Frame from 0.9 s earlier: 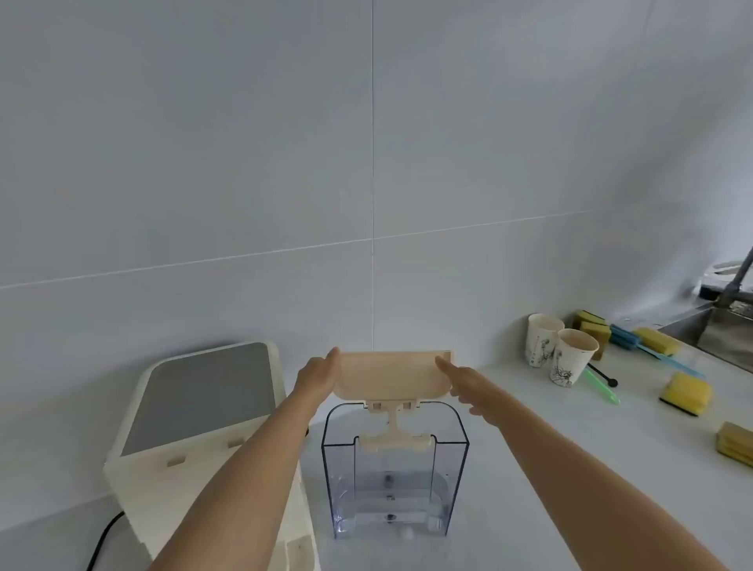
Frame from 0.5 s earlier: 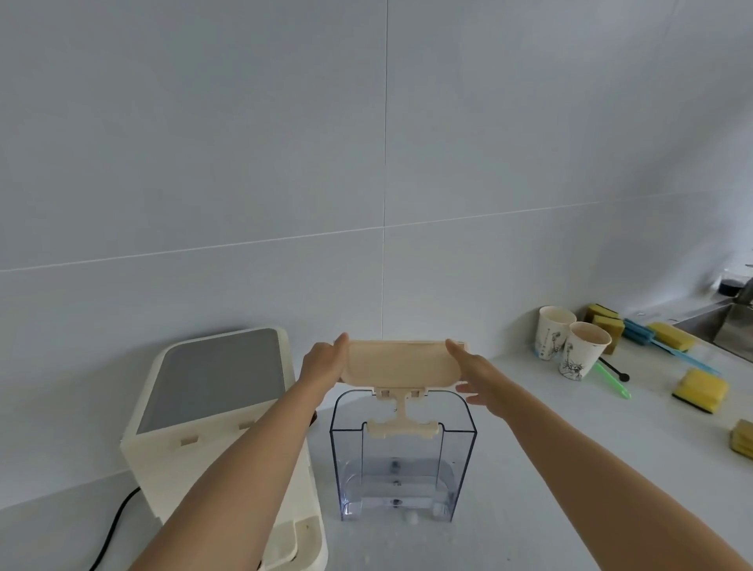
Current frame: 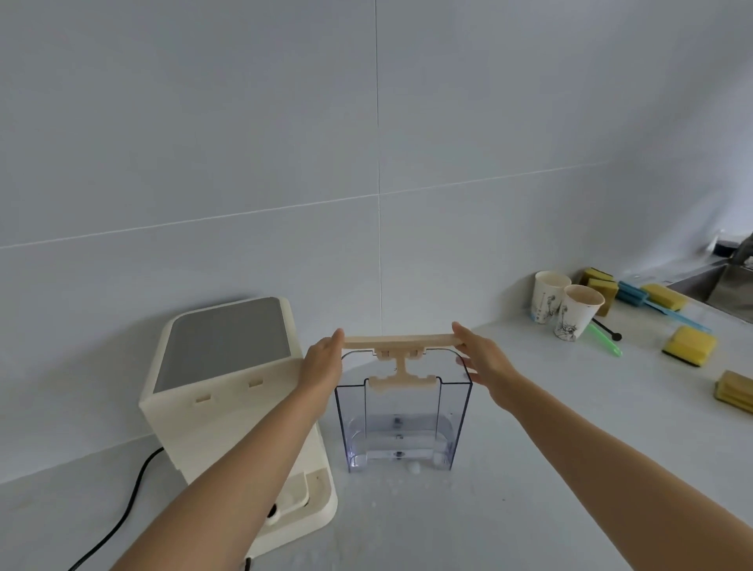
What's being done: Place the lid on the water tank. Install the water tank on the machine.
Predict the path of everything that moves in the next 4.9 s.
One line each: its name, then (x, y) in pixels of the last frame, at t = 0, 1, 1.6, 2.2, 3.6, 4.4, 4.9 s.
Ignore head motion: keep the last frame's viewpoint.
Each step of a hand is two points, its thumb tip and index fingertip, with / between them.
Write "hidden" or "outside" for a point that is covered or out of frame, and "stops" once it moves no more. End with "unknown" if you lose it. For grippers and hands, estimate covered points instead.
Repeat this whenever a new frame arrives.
cream plastic tank lid: (400, 344) (401, 365) (398, 364) (398, 375) (402, 369) (405, 373) (414, 369)
clear plastic water tank: (401, 418) (401, 418) (400, 423) (400, 437) (404, 452) (412, 431) (416, 428)
left hand: (338, 330)/(352, 348) (346, 375)/(349, 382) (361, 366)/(347, 385) (368, 347)/(365, 352) (439, 404)/(384, 374) (389, 410)/(370, 391) (381, 392)/(369, 359)
right hand: (451, 326)/(446, 339) (450, 349)/(470, 343) (426, 354)/(434, 361) (406, 385)/(431, 390) (377, 355)/(366, 342) (420, 362)/(429, 341) (440, 376)/(449, 345)

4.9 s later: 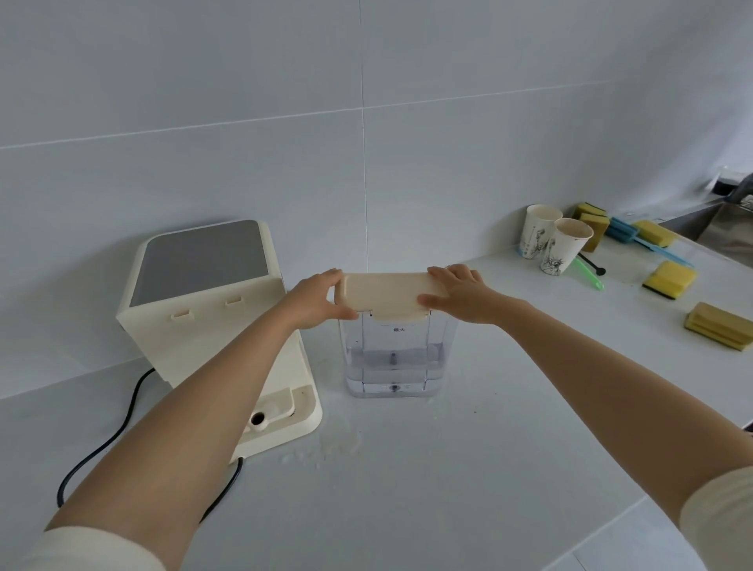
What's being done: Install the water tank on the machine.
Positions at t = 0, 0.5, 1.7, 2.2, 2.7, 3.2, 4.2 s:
cream plastic tank lid: (393, 292) (398, 292) (342, 274) (223, 283) (201, 292) (210, 306) (211, 311)
clear plastic water tank: (395, 350) (396, 351) (346, 351) (238, 366) (219, 372) (223, 381) (225, 386)
left hand: (360, 312)/(349, 283) (376, 338)/(350, 299) (318, 339)/(292, 300) (202, 364)/(175, 318) (177, 371)/(161, 331) (185, 384)/(169, 340) (192, 388)/(171, 345)
right hand: (418, 297)/(429, 270) (425, 343)/(448, 292) (380, 329)/(380, 280) (269, 336)/(275, 288) (244, 345)/(251, 303) (247, 358)/(259, 312) (248, 363)/(270, 313)

